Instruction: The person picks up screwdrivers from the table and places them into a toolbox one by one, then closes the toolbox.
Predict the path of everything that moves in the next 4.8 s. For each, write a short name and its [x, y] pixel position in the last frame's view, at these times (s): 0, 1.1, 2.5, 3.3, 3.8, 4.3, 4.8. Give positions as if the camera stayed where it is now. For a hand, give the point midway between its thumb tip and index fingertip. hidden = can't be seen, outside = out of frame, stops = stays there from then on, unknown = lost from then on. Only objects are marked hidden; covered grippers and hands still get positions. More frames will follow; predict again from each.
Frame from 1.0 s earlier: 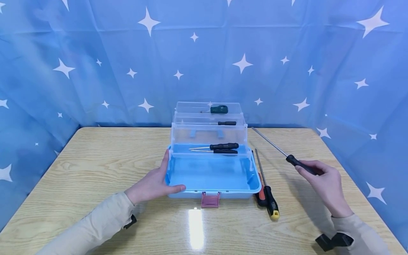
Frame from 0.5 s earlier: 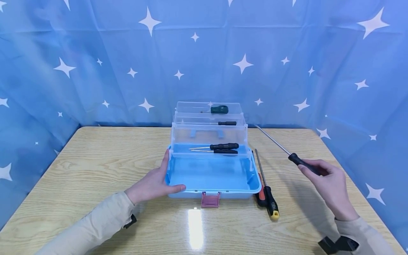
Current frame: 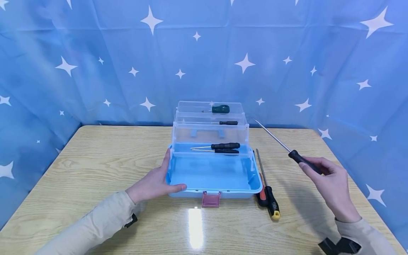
long screwdriver with black handle and yellow cap: [294, 155] [273, 156] [242, 169] [232, 174] [225, 175] [222, 175] [222, 185]
right hand: [307, 162] [288, 162] [257, 173] [248, 176] [240, 177] [236, 176] [247, 167]

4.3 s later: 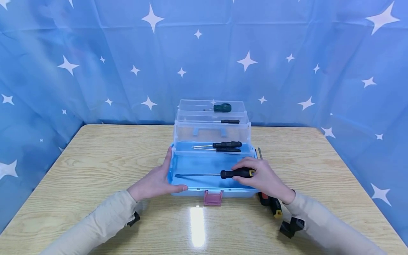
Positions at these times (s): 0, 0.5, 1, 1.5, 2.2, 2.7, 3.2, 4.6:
long screwdriver with black handle and yellow cap: [224, 174] [223, 184] stops
long screwdriver with black handle and yellow cap: [273, 202] [273, 202] [273, 202] [273, 202] [273, 202] [273, 202] [268, 188] [273, 178]
right hand: [238, 175] [249, 166] [262, 166] [272, 170] [275, 179] [277, 185] [275, 192] [287, 187]

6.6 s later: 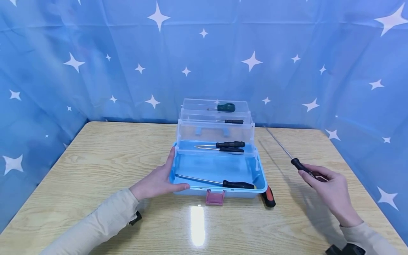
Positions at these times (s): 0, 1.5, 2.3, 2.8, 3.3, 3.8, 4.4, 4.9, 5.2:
long screwdriver with black handle and yellow cap: [296, 162] [296, 154] [287, 154] [279, 156] [268, 162] [260, 167] [251, 173] [246, 174] [242, 174]
right hand: [307, 168] [310, 162] [301, 162] [294, 163] [284, 169] [276, 173] [267, 178] [261, 178] [257, 177]

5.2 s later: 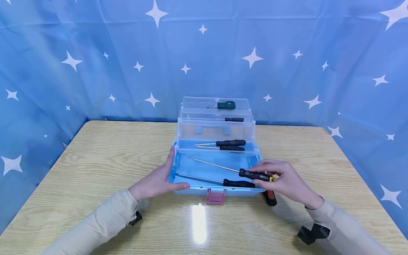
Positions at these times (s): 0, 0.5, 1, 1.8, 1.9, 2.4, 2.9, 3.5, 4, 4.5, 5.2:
long screwdriver with black handle and yellow cap: [242, 173] [235, 174] [230, 173] [224, 174] [226, 171] [225, 158] stops
screwdriver with orange and black handle: [270, 193] [270, 193] [270, 193] [270, 193] [270, 193] [270, 193] [270, 193] [270, 193] [270, 190] [270, 181] [271, 176]
right hand: [258, 176] [249, 175] [244, 175] [241, 172] [244, 170] [264, 165] [274, 169] [273, 176] [268, 182] [273, 181] [276, 180]

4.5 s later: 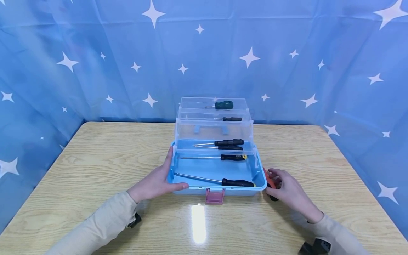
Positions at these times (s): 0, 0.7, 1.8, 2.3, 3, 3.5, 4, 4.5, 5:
screwdriver with orange and black handle: [268, 179] [269, 175] [274, 164] [282, 160] [286, 160] [288, 159] [295, 157] [294, 158] [283, 160]
right hand: [272, 180] [274, 179] [285, 168] [293, 165] [300, 165] [303, 164] [311, 162] [313, 162] [301, 164]

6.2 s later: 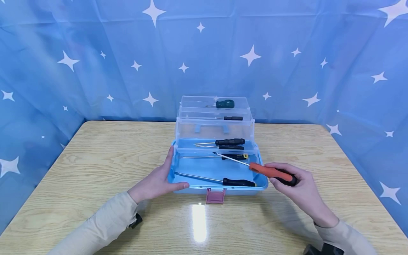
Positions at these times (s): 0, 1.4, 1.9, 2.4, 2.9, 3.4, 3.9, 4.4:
screwdriver with orange and black handle: [258, 168] [231, 171] [224, 169] [220, 162] stops
right hand: [274, 172] [245, 172] [238, 172] [250, 166] [262, 162] [269, 157] [274, 150] [271, 141]

